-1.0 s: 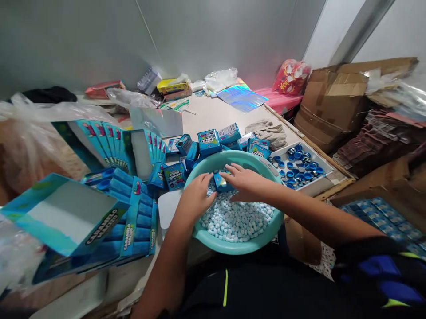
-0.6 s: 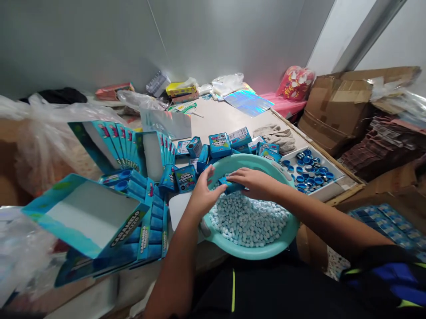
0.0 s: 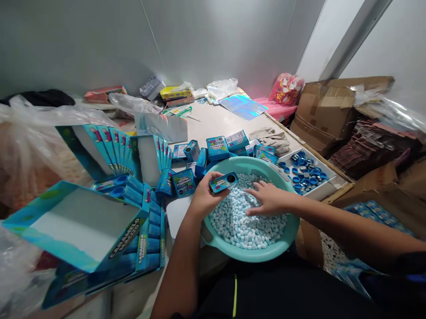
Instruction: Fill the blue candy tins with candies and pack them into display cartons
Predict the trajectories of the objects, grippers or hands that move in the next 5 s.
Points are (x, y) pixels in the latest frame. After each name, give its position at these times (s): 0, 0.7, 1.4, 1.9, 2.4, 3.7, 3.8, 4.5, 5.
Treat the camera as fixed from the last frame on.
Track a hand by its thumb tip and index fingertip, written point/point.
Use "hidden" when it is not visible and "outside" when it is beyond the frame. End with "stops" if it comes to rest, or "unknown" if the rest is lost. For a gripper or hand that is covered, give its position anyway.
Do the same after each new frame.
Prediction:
handful of pale blue candies: hidden (235, 205) (247, 166) (239, 173) (238, 175) (236, 173) (235, 174) (234, 175) hidden
right hand: (247, 215)/(243, 189) (233, 219)/(230, 201) (237, 161)/(244, 157) (228, 164)/(236, 162) (237, 158)/(240, 164) (234, 162)/(234, 169) (233, 163)/(232, 170) (233, 163)/(231, 174) (231, 167)/(228, 180)

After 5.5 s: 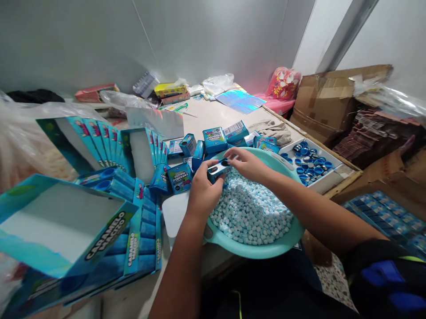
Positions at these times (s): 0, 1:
right hand: (226, 161)/(224, 159) (233, 225)/(228, 199)

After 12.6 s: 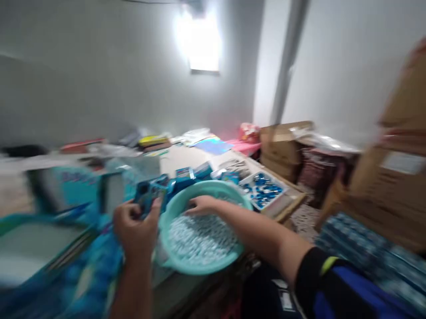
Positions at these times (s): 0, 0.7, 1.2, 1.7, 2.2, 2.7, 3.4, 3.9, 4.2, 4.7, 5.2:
blue candy tin: (152, 195) (138, 241) (141, 246) (141, 246) (141, 246) (141, 246) (129, 241) (189, 208) (190, 216) (192, 211) (188, 213)
open empty blue display carton: (43, 253) (43, 253) (43, 253) outside (58, 223) outside stops
left hand: (150, 205)/(129, 221) (147, 242)/(126, 244) (86, 308)/outside outside (58, 245)/(47, 246) (112, 245)/(102, 243) (140, 246)/(108, 245) (195, 211)/(183, 201) (196, 218)/(187, 207) stops
right hand: (183, 219)/(191, 212) (185, 230)/(192, 227) (193, 217)/(199, 220) (192, 222)/(195, 220) (180, 246)/(186, 228) (184, 227)/(186, 228) (189, 208)/(194, 212) unknown

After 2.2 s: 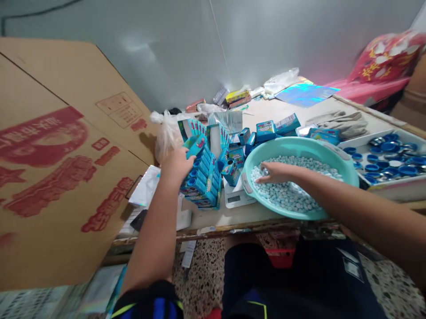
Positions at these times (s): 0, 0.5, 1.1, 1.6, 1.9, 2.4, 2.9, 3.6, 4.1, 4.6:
blue candy tin: (231, 173) (231, 173) (225, 167) (269, 154) (268, 161) (270, 158) (267, 158) (266, 156) (265, 157) (262, 155)
open empty blue display carton: (194, 146) (180, 153) stops
left hand: (195, 158)/(191, 157) (219, 165)/(214, 163) (232, 172)/(215, 166) (275, 157)/(263, 147) (276, 164)/(266, 153) (276, 162)/(266, 152) (275, 161)/(265, 151) (273, 159)/(262, 150) (272, 159)/(260, 150) (270, 157)/(260, 149)
right hand: (257, 182)/(261, 171) (261, 169)/(262, 171) (266, 155)/(271, 159) unknown

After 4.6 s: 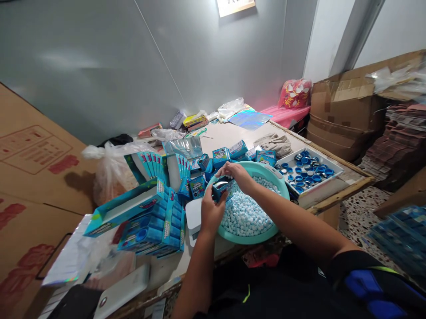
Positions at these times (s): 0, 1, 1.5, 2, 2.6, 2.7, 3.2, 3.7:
blue candy tin: (221, 188) (211, 186) (216, 187) (183, 202) (192, 206) (193, 206) (189, 208) (186, 209)
left hand: (227, 191)/(218, 182) (218, 190)/(207, 183) (222, 192)/(211, 184) (193, 201)/(183, 199) (195, 210)/(184, 203) (198, 210)/(190, 205) (194, 213)/(186, 209) (191, 214)/(183, 208)
right hand: (223, 160)/(223, 176) (223, 172)/(208, 173) (218, 178)/(213, 169) (224, 205)/(224, 196) (230, 204)/(229, 203) (230, 202)/(228, 201) (230, 202)/(231, 202) (228, 206)/(231, 203)

